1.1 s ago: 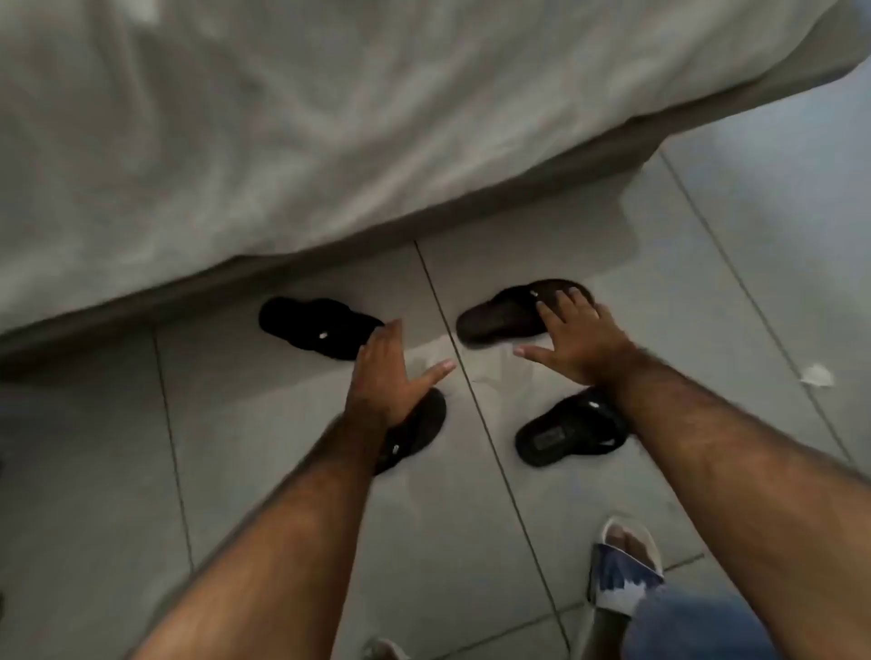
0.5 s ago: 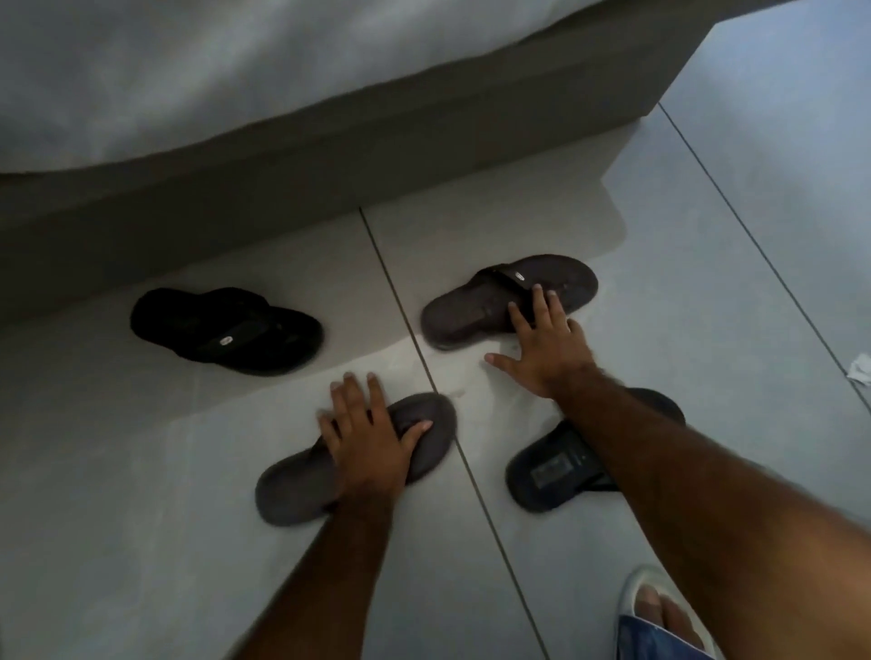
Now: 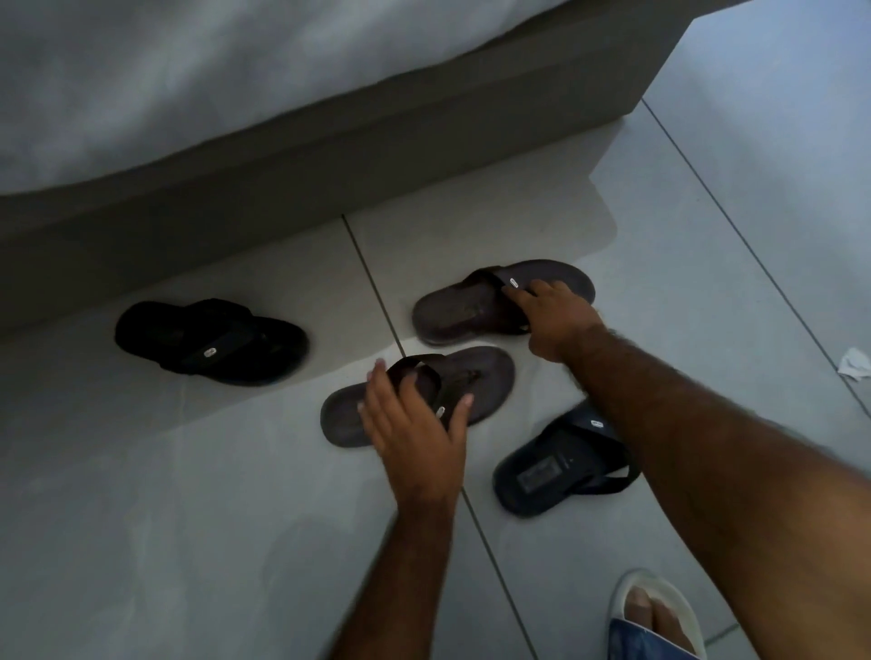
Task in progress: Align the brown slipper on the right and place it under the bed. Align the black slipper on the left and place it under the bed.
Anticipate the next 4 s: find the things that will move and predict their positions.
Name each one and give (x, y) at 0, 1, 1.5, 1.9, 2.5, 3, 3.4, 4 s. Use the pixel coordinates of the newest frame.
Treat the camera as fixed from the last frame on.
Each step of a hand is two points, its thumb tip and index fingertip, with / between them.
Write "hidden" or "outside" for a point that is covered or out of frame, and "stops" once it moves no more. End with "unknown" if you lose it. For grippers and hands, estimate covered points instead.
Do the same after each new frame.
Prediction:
brown flip-flop slipper: (501, 301) (525, 248) (526, 231) (533, 246) (537, 256) stops
brown flip-flop slipper: (416, 395) (475, 281) (477, 255) (488, 280) stops
black flip-flop slipper: (212, 343) (212, 343) (212, 343) (212, 343) (212, 343) (205, 340) (203, 357) (229, 361)
black flip-flop slipper: (574, 459) (574, 459) (574, 459) (574, 459) (574, 459) (573, 454) (444, 440) (334, 346)
left hand: (466, 398)/(405, 376) (503, 306)/(474, 252) (500, 273)/(475, 225) (513, 298)/(485, 249) (500, 299)/(449, 238) (293, 336)/(232, 315) (268, 360)/(223, 335) (267, 399)/(251, 358)
right hand: (535, 335)/(509, 285) (530, 310)/(539, 266) (545, 291)/(533, 239) (557, 309)/(538, 259) (557, 347)/(551, 296) (618, 483)/(552, 437) (451, 503)/(442, 409) (307, 374)/(341, 312)

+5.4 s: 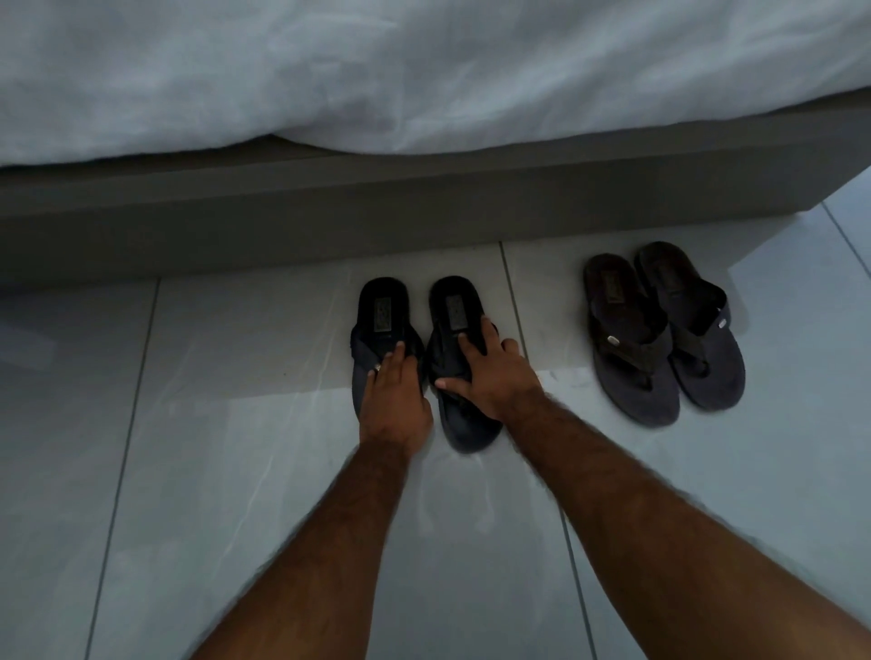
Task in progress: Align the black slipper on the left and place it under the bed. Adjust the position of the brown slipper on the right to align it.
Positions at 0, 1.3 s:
left hand: (413, 391)/(407, 347) (620, 383)/(603, 328)
right hand: (437, 379)/(462, 334) (659, 317)/(684, 289)

